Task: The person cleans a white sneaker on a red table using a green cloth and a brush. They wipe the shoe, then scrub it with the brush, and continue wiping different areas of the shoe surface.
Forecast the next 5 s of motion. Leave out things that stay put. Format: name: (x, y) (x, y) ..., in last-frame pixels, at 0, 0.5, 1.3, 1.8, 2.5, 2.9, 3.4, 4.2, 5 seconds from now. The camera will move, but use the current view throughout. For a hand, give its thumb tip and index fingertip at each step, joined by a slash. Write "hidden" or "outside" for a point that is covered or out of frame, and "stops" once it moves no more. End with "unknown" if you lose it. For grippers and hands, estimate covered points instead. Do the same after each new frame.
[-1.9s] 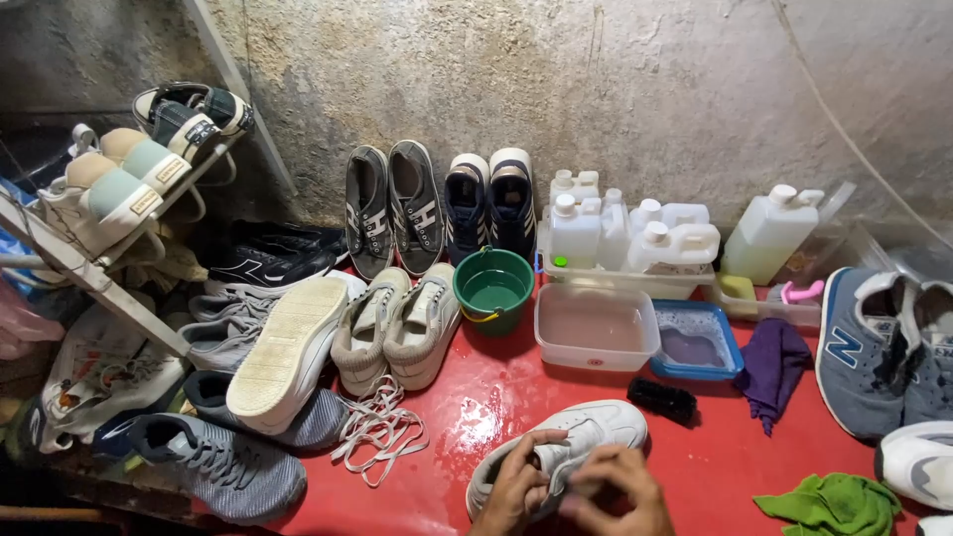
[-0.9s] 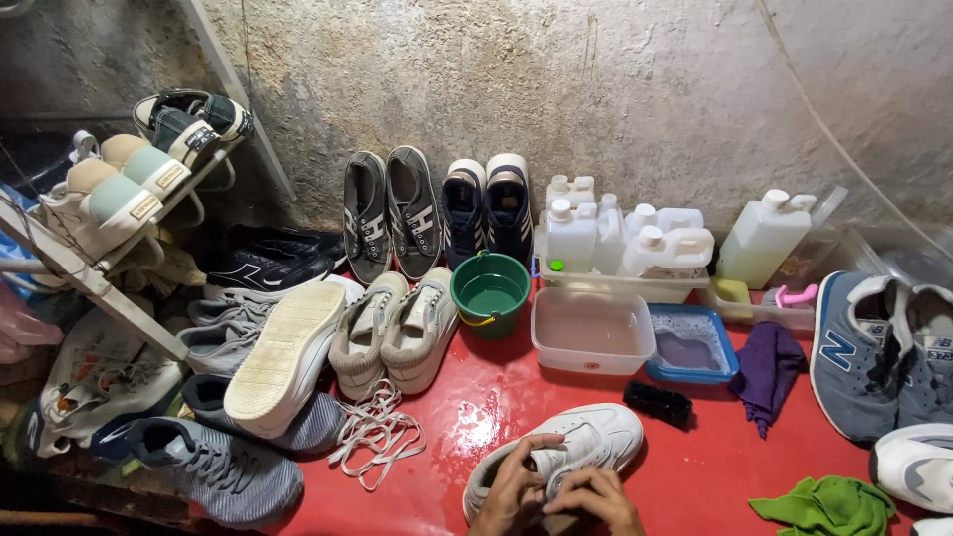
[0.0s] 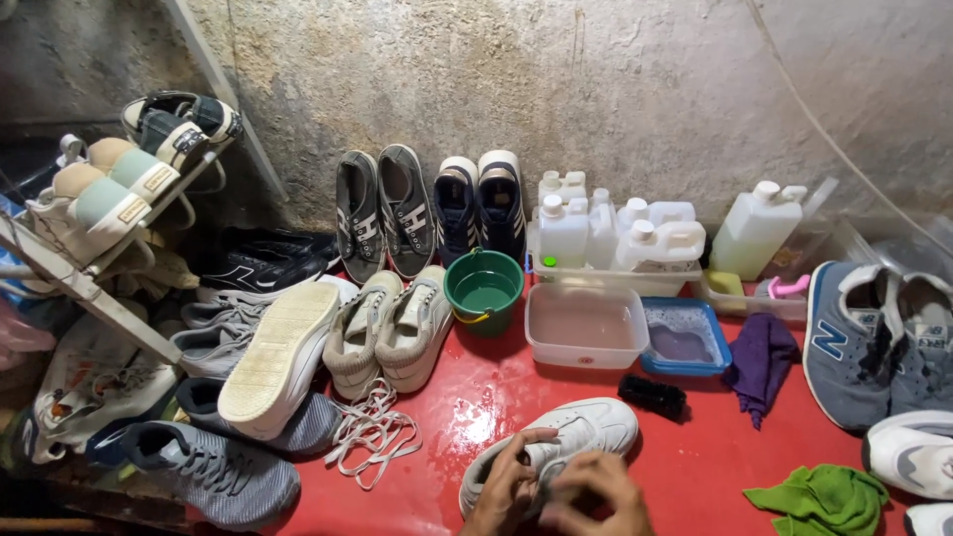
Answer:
wooden scrub brush: (578, 503) (572, 505) (588, 498) (598, 492) (620, 456) (586, 499) (602, 488) (585, 491) (570, 506)
left hand: (532, 475)/(559, 440) (536, 473)/(559, 439) (544, 487)/(559, 442) (548, 487)/(559, 442) (545, 482)/(558, 442) (544, 479)/(557, 440) (541, 485)/(559, 442) (529, 483)/(553, 441) (526, 465)/(551, 436)
right hand: (539, 517)/(554, 491) (542, 531)/(553, 496) (559, 516)/(570, 492) (565, 506)/(578, 488) (588, 458)/(603, 443) (551, 522)/(562, 490) (558, 499)/(571, 474) (544, 507)/(558, 482) (542, 517)/(554, 486)

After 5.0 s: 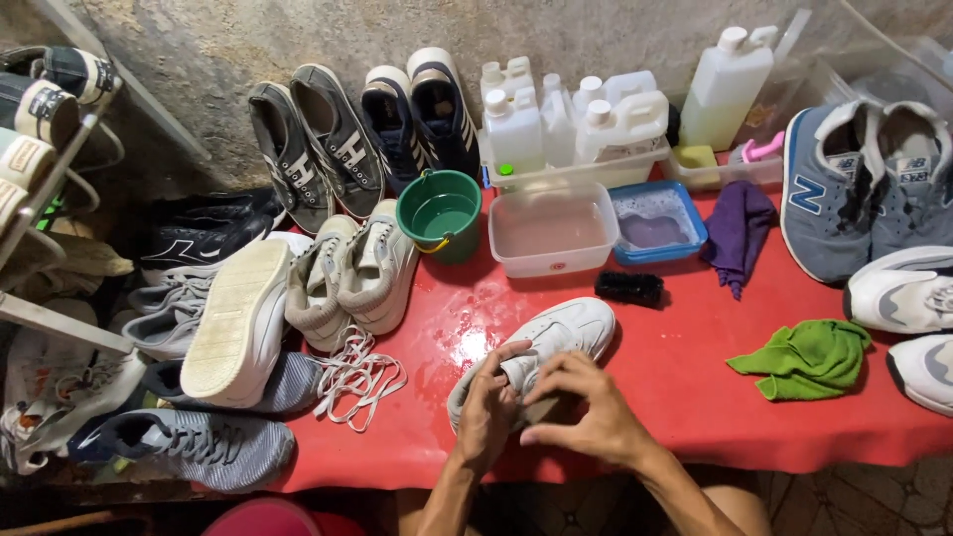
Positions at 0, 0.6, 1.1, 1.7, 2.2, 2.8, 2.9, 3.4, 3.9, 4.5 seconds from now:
wooden scrub brush: (549, 408) (571, 389) (666, 324) (697, 337) stops
green cloth: (804, 359) (804, 359) (804, 359) (804, 359) (662, 342) (569, 369) (585, 341) (575, 354) (562, 360) (567, 353)
left hand: (506, 378)/(528, 346) (507, 378)/(529, 346) (514, 385)/(531, 347) (521, 383)/(531, 345) (521, 381)/(533, 342) (523, 385)/(537, 341) (522, 385)/(536, 340) (522, 383)/(535, 341) (523, 383)/(538, 340) (532, 387)/(540, 344)
right hand: (527, 423)/(536, 392) (539, 419)/(542, 389) (627, 324)/(653, 309) (768, 334)/(801, 320) (671, 357)/(680, 299) (603, 382)/(576, 343) (609, 362)/(594, 324) (610, 372)/(584, 346) (571, 384)/(571, 355) (588, 380)/(578, 335)

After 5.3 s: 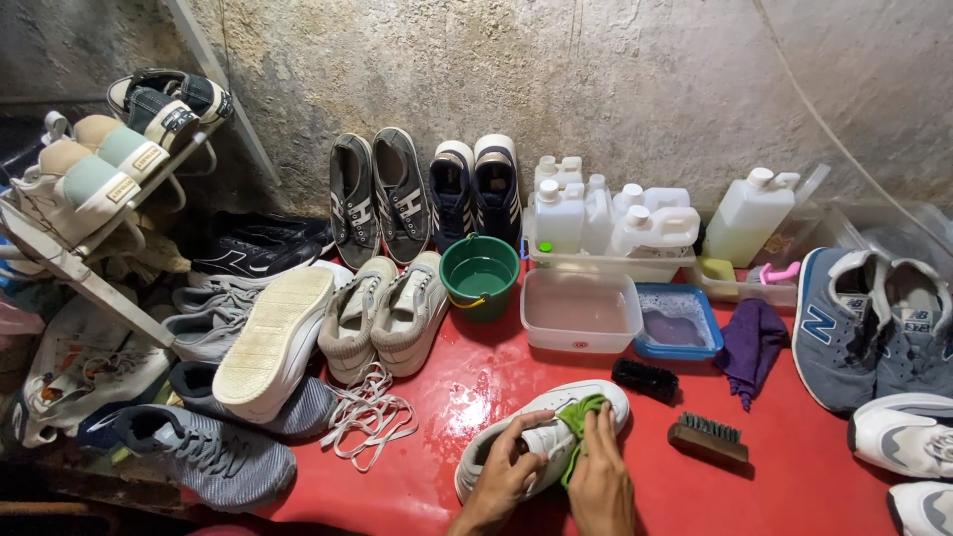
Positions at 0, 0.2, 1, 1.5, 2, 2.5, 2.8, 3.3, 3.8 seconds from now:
green cloth: (582, 424) (563, 456) (559, 449) (530, 477) (583, 425) (575, 433) (548, 456) (752, 456) (634, 432)
left hand: (544, 459)/(558, 418) (544, 448)/(556, 415) (538, 447)/(557, 416) (529, 439)/(555, 415) (531, 445)/(557, 417) (535, 445)/(557, 420) (530, 440)/(554, 413) (555, 452)/(552, 414) (559, 454)/(554, 419)
right hand: (586, 449)/(591, 409) (552, 488)/(562, 450) (565, 490)/(566, 437) (536, 526)/(525, 481) (584, 455)/(593, 407) (571, 461)/(586, 417) (545, 498)/(555, 437) (781, 460)/(808, 434) (636, 417)/(633, 378)

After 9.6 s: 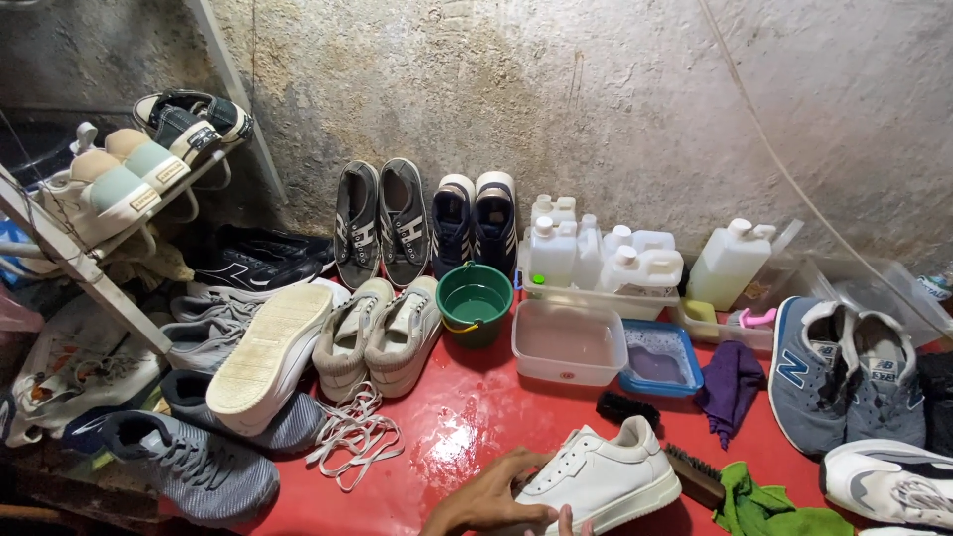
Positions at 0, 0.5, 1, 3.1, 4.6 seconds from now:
white leather sneaker: (599, 479) (601, 481) (564, 477) (579, 470) (575, 489)
wooden scrub brush: (694, 476) (694, 476) (685, 479) (664, 322) (591, 498)
left hand: (554, 513)/(557, 456) (536, 489)/(546, 475) (545, 497)/(539, 498) (552, 480)/(544, 501) (561, 437)/(560, 461)

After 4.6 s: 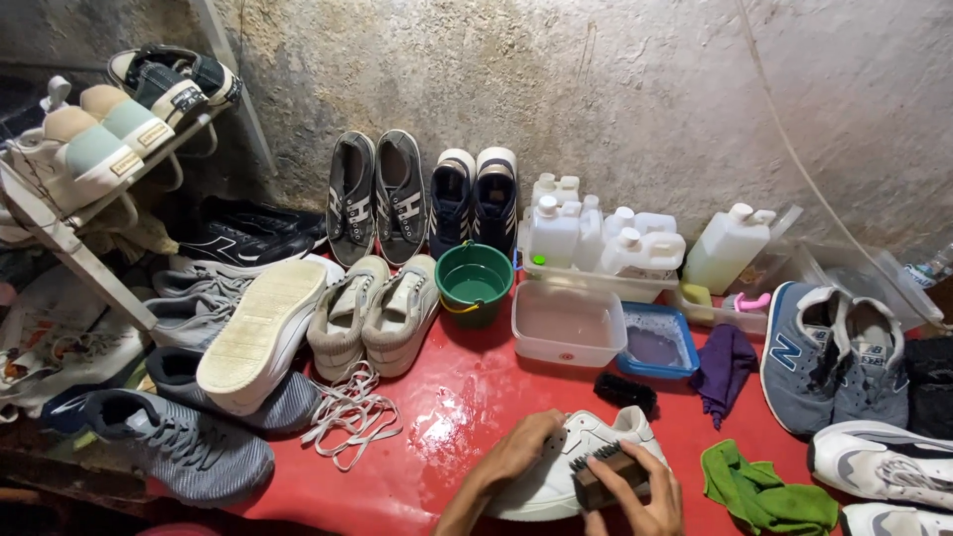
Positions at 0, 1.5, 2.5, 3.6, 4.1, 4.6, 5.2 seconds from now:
wooden scrub brush: (610, 476) (592, 487) (591, 495) (582, 481) (587, 493) (601, 486) (639, 479)
left hand: (561, 415)/(560, 439) (563, 435)/(574, 447) (562, 441)/(572, 453) (561, 440)/(569, 451) (568, 440)/(565, 455) stops
right hand: (593, 507)/(589, 459) (559, 509)/(565, 455) (556, 512)/(568, 455) (554, 496)/(566, 448) (565, 499)/(576, 465) (578, 488)/(590, 459) (594, 495)/(605, 464)

